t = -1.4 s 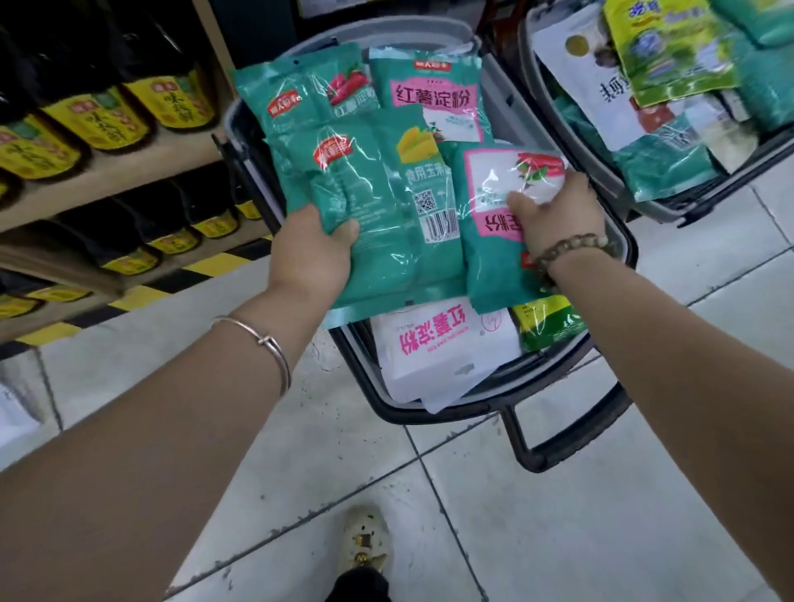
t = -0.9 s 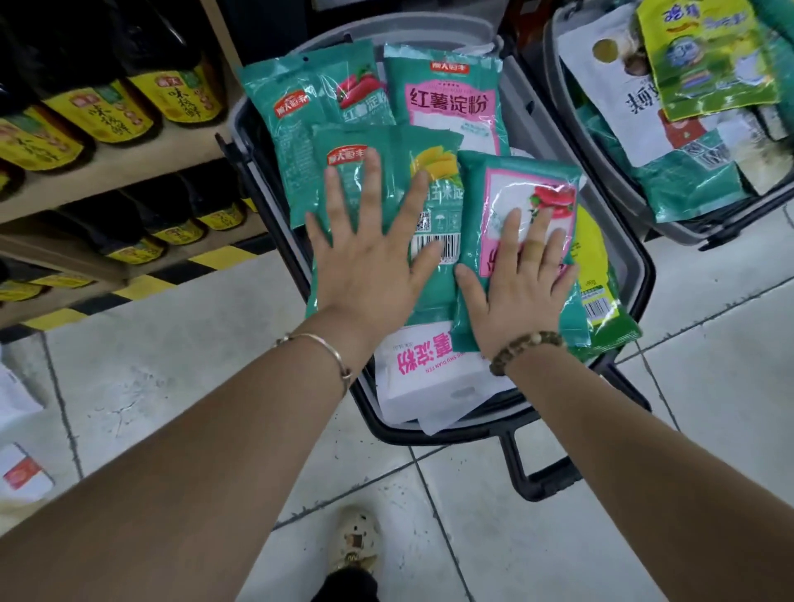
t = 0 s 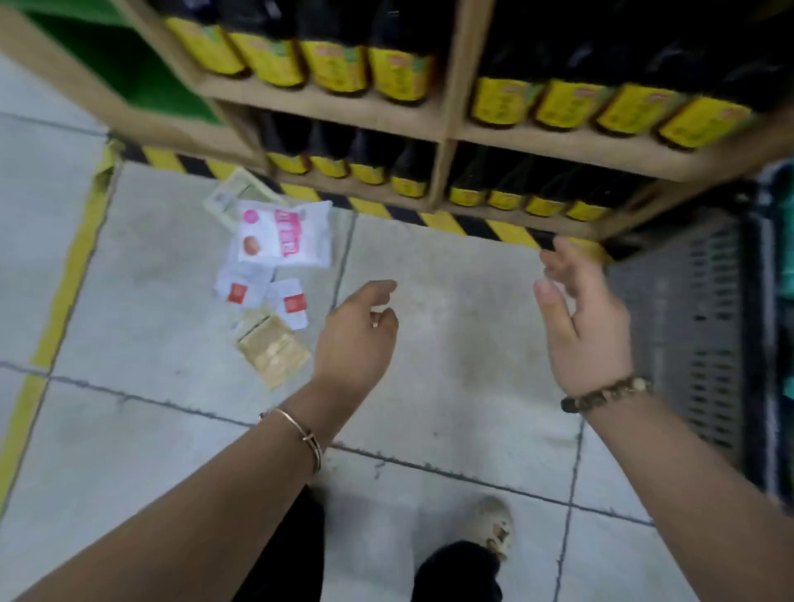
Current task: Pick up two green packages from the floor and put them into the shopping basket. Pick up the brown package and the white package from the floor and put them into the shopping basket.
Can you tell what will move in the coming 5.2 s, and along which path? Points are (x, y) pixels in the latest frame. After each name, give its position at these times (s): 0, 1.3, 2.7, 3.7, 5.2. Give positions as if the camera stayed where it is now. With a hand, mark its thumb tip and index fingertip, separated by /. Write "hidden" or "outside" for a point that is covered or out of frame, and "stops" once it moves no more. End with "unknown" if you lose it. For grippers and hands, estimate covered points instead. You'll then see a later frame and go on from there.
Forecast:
brown pouch: (272, 349) (272, 349) (250, 325) (224, 308) (239, 306)
white starch package with pink label: (283, 233) (283, 233) (282, 227) (247, 278) (267, 291)
white pouch with red patch: (288, 303) (288, 303) (288, 303) hidden (279, 250)
left hand: (383, 310)/(394, 280) (237, 352)/(236, 350) (220, 314)/(226, 307) (193, 306)/(211, 297) (225, 293)/(224, 287)
right hand: (538, 278)/(550, 236) (261, 344)/(285, 318) (274, 260)/(247, 230) (230, 279)/(218, 275) (289, 236)/(285, 234)

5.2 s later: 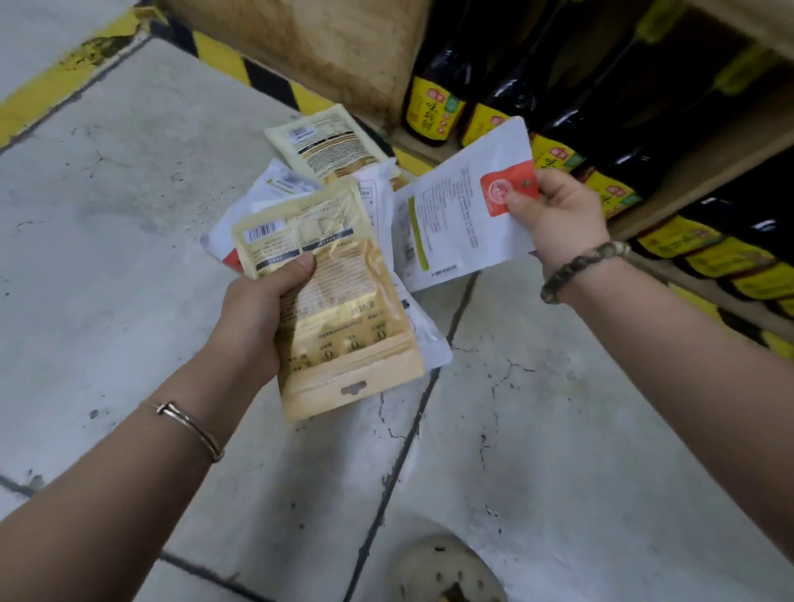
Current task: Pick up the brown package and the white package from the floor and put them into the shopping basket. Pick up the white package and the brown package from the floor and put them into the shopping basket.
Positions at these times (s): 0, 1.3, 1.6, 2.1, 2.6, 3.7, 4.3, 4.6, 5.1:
brown pouch: (330, 298) outside hidden hidden hidden outside stops
white starch package with pink label: (399, 283) hidden hidden outside outside hidden hidden hidden hidden
white pouch with red patch: (466, 209) hidden hidden outside stops
white pouch with red patch: (258, 209) (258, 209) (258, 209) (258, 209) (258, 209) (258, 209) (258, 209) (258, 209) (285, 191)

